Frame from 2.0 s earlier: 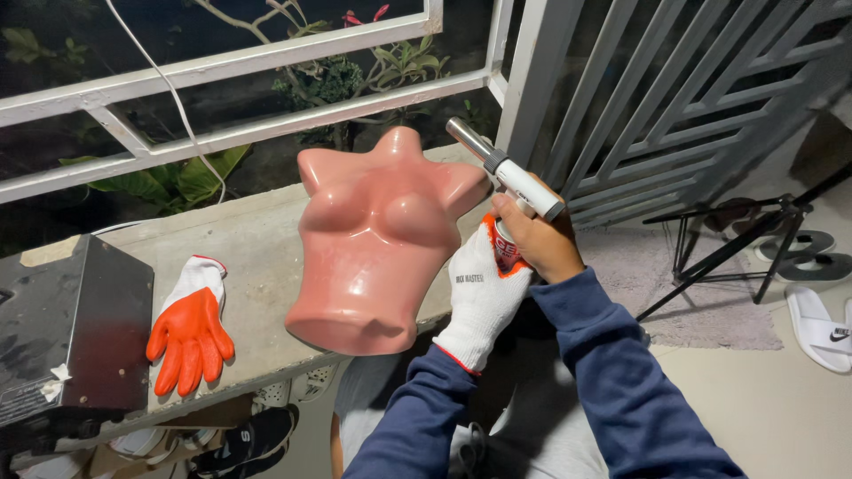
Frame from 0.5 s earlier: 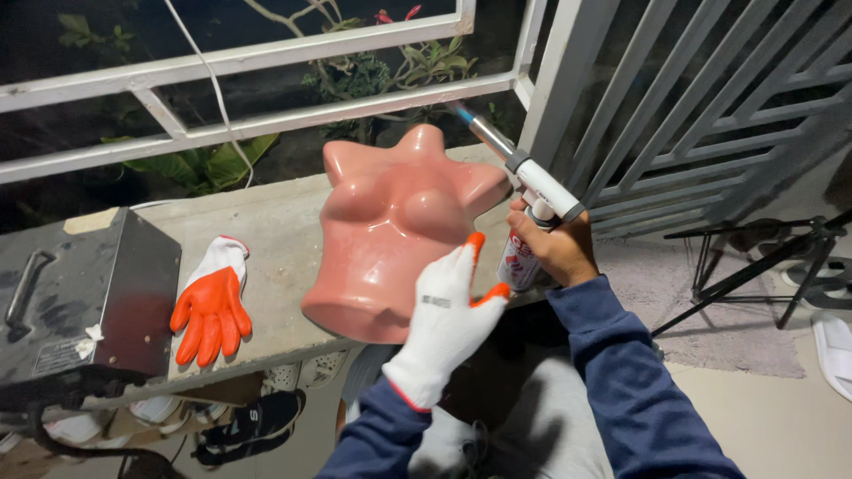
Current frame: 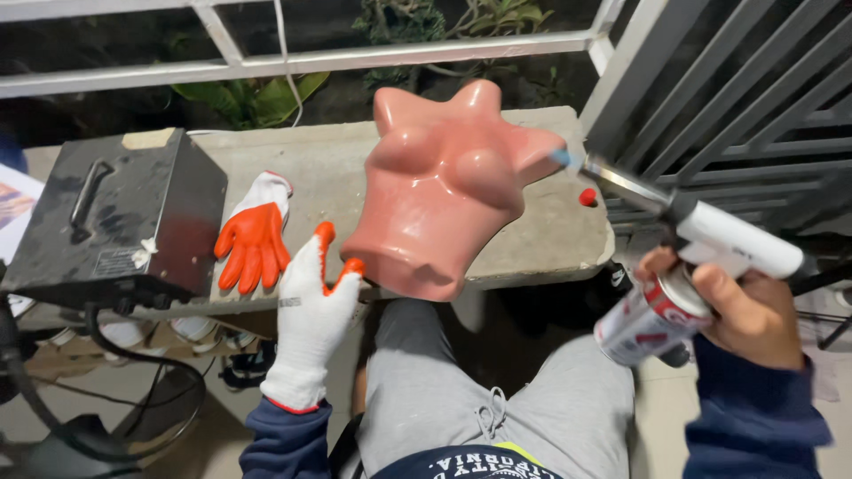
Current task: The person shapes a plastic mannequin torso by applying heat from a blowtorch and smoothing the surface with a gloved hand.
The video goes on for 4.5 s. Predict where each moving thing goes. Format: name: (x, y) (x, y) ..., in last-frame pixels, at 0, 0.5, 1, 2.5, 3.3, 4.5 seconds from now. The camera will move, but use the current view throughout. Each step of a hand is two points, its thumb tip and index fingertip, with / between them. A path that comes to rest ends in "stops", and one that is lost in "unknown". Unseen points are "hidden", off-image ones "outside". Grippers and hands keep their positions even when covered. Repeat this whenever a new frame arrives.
white blowtorch with gas canister: (699, 246) (648, 329) (643, 358) (571, 407) (535, 428) (588, 449)
left hand: (350, 268)/(325, 228) (310, 301)/(295, 268) (327, 290)/(316, 249) (330, 309)/(322, 275) (331, 317)/(326, 285) (375, 338)/(387, 314)
right hand: (702, 270)/(661, 260) (640, 356)/(618, 350) (630, 390)/(623, 360) (551, 436)/(566, 389) (511, 457)/(520, 419) (562, 477)/(567, 458)

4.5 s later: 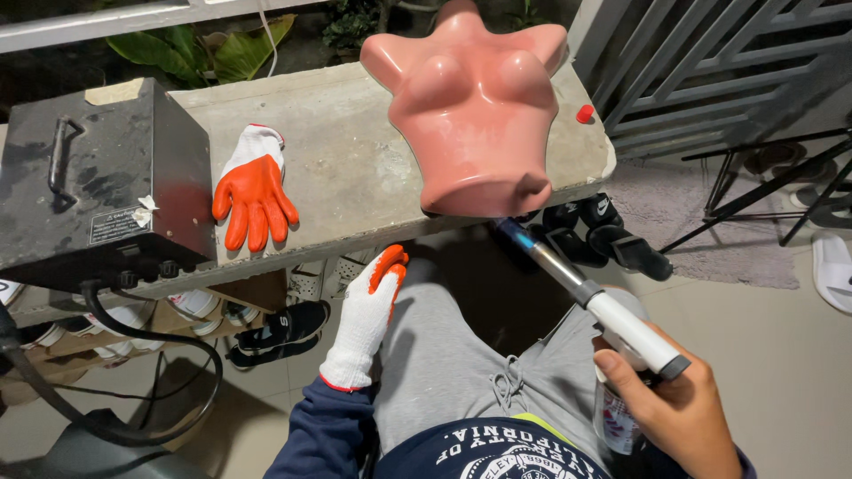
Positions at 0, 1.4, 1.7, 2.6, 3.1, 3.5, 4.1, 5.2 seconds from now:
white blowtorch with gas canister: (623, 330) (599, 320) (673, 321) (569, 320) (572, 327) (646, 323) (575, 320) (580, 324)
left hand: (396, 272)/(403, 250) (386, 274)/(394, 251) (365, 268)/(367, 244) (354, 265)/(358, 242) (355, 264)/(357, 240) (360, 266)/(361, 242) (360, 264)/(361, 241) (366, 267)/(367, 243)
right hand: (603, 358)/(603, 343) (578, 347)/(580, 321) (645, 340)/(650, 325) (548, 346)/(550, 318) (552, 356)/(555, 319) (622, 339)/(628, 328) (551, 348)/(556, 318) (561, 347)/(567, 325)

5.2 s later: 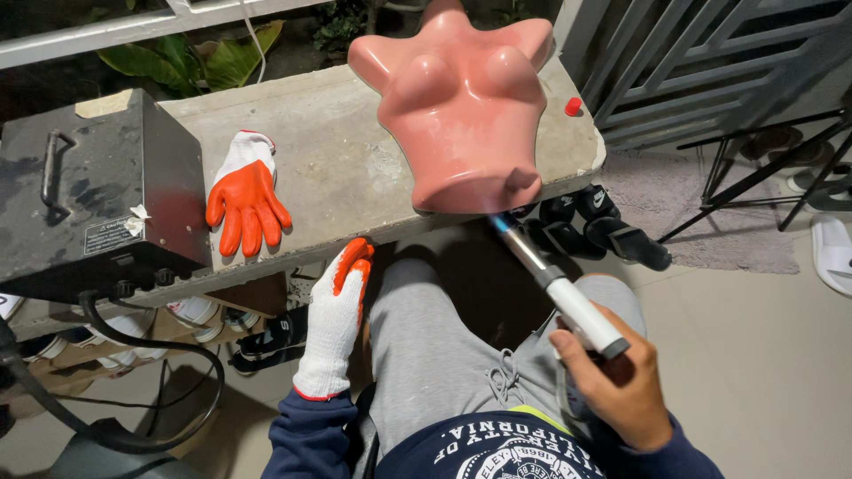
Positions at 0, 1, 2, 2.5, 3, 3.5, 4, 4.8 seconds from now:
white blowtorch with gas canister: (575, 314) (588, 311) (523, 312) (540, 313) (598, 305) (551, 316) (654, 319) (634, 297)
left hand: (362, 266)/(363, 242) (364, 264)/(370, 246) (382, 281)/(417, 275) (388, 281)/(421, 275) (393, 280)/(426, 272) (397, 276)/(426, 268) (459, 233)/(465, 224) (463, 199)/(465, 216)
right hand: (556, 338)/(562, 315) (569, 333)/(576, 305) (508, 336)/(514, 302) (524, 336)/(529, 306) (580, 324)/(590, 300) (533, 340)/(537, 312) (635, 334)/(641, 319) (613, 315)/(618, 297)

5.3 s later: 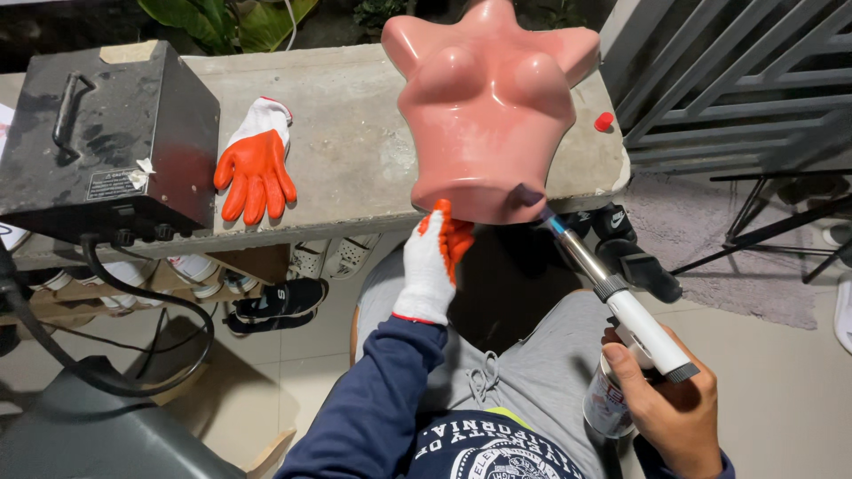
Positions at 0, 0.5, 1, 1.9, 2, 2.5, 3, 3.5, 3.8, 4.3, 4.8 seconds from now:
white blowtorch with gas canister: (634, 333) (618, 335) (613, 328) (560, 346) (563, 353) (483, 357) (469, 352) (478, 348) (488, 342) (501, 344) (444, 337)
left hand: (443, 206)/(447, 209) (438, 197)/(428, 225) (431, 202)/(436, 210) (398, 239)/(412, 228) (386, 236)/(402, 223) (371, 200)/(387, 185) (387, 196)/(407, 180) (367, 173)/(385, 146) (340, 170)/(368, 148) (328, 170)/(363, 153) (324, 171)/(364, 154)
right hand: (611, 348)/(618, 329) (593, 355)/(595, 331) (587, 351)/(597, 312) (540, 373)/(554, 346) (539, 368)/(554, 341) (461, 375)/(488, 343) (447, 368)/(475, 338) (454, 366)/(483, 336) (464, 357)/(497, 329) (473, 359)/(506, 337) (419, 355)/(447, 326)

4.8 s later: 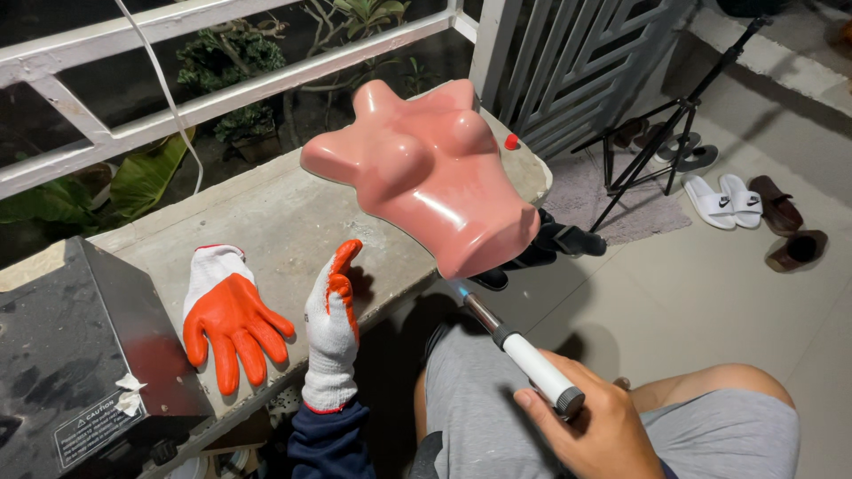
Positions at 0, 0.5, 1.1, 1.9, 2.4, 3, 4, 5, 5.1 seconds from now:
white blowtorch with gas canister: (532, 367) (549, 340) (531, 355) (585, 365) (584, 354) (607, 366) (600, 377) (651, 335) (650, 335)
left hand: (336, 278)/(351, 248) (339, 278)/(353, 248) (340, 278)/(354, 249) (423, 300)/(410, 255) (460, 305)/(443, 246) (465, 309)/(444, 251) (426, 313)/(402, 266) (482, 271)/(479, 233) (480, 269)/(479, 228)
right hand: (524, 397)/(527, 357) (537, 372)/(548, 330) (523, 384)/(527, 343) (573, 390)/(576, 354) (575, 375)/(575, 354) (595, 385)/(602, 360) (591, 403)/(585, 373) (642, 356)/(640, 345) (640, 354)/(640, 345)

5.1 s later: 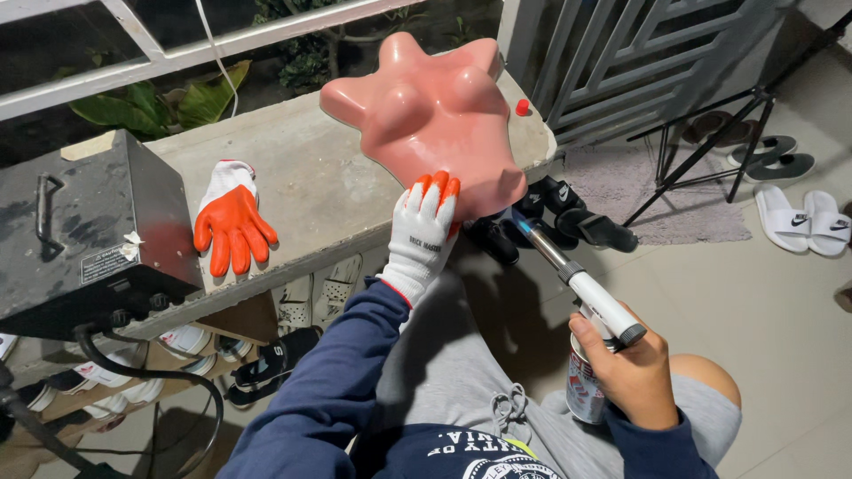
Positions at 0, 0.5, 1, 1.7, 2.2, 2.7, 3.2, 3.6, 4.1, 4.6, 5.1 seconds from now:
white blowtorch with gas canister: (595, 307) (632, 309) (609, 297) (513, 304) (476, 309) (465, 316) (480, 311) (485, 304) (488, 285) (552, 256) (567, 248)
left hand: (455, 220)/(454, 179) (453, 225)/(450, 176) (440, 230)/(435, 174) (361, 250)/(346, 221) (359, 253)/(357, 236) (359, 256)/(357, 238) (362, 258)/(360, 240) (364, 259)/(362, 241) (363, 260)/(363, 244) stops
right hand: (578, 322)/(584, 316) (614, 319)/(633, 314) (594, 310)/(607, 301) (496, 325)/(511, 293) (460, 334)/(476, 293) (451, 341)/(464, 305) (462, 332)/(478, 298) (466, 328)/(481, 293) (475, 311)/(485, 284) (537, 277)/(551, 257) (549, 267)/(564, 261)

